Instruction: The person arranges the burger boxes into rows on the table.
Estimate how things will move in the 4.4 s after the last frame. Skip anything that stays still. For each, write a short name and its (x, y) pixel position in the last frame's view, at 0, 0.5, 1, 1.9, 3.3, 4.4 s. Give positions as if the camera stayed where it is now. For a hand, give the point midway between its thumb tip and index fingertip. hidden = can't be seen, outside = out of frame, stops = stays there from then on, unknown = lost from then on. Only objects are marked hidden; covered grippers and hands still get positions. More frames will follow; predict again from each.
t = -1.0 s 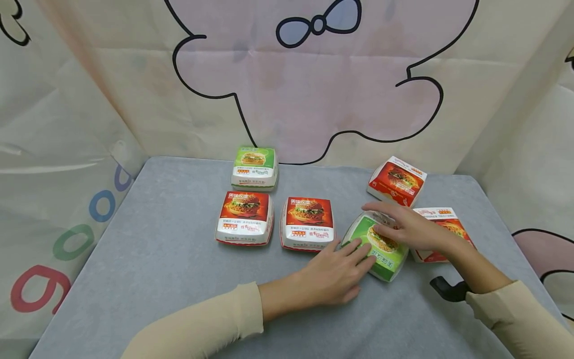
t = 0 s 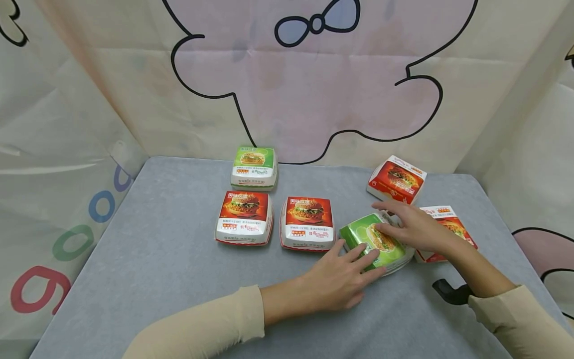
left hand: (381, 285) (375, 281) (372, 266) (370, 255) (384, 270) (376, 268)

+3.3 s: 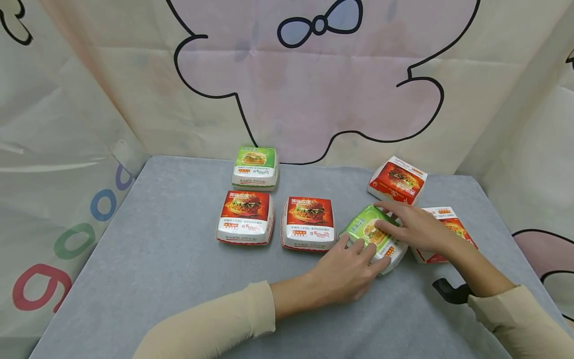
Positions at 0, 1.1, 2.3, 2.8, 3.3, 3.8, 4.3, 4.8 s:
green and white burger box: (376, 238) (376, 234) (369, 226) stops
left hand: (385, 270) (377, 268) (367, 257) (367, 256) (367, 257) (368, 260) (369, 229) (343, 181)
right hand: (379, 216) (382, 213) (382, 219) (381, 219) (381, 219) (380, 219) (399, 198) (414, 184)

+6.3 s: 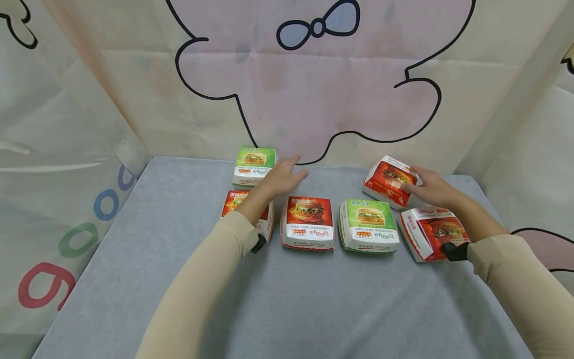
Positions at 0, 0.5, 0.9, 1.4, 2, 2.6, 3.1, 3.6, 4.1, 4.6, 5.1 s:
red and white burger box: (391, 182) (382, 180) (375, 178) (366, 178) (350, 177) (339, 177) (336, 177) (337, 177) (337, 177) (336, 177) (332, 177)

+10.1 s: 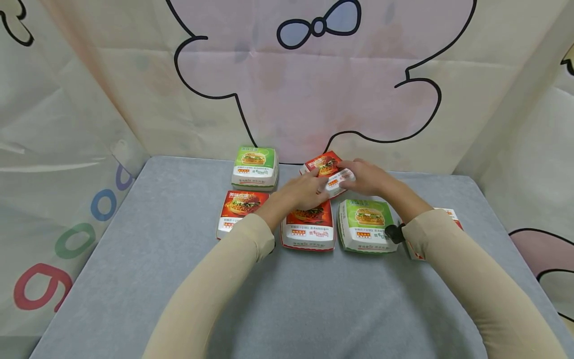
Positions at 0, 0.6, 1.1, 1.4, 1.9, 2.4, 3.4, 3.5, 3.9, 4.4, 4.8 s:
red and white burger box: (327, 175) (324, 173) (319, 173) (313, 172) (305, 171) stops
left hand: (334, 186) (326, 184) (320, 181) (315, 180) (306, 184) (306, 183) (311, 171) (312, 168) (321, 169) (333, 175) (338, 178)
right hand: (343, 175) (341, 173) (334, 174) (329, 175) (322, 175) (323, 175) (335, 173) (339, 172) (367, 169) (404, 179) (426, 192)

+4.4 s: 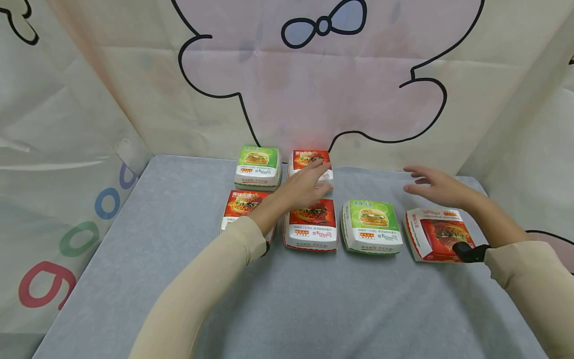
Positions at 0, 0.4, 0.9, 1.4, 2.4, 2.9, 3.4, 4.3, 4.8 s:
red and white burger box: (440, 234) (440, 234) (441, 234) (441, 233) (437, 226) (432, 214) (418, 201) (405, 188) (394, 184)
left hand: (337, 175) (341, 178) (342, 181) (345, 181) (346, 184) (351, 184) (354, 185) (358, 188) (359, 190)
right hand: (408, 180) (431, 193) (443, 212) (443, 210) (444, 207) (441, 197) (427, 183) (416, 172) (408, 170)

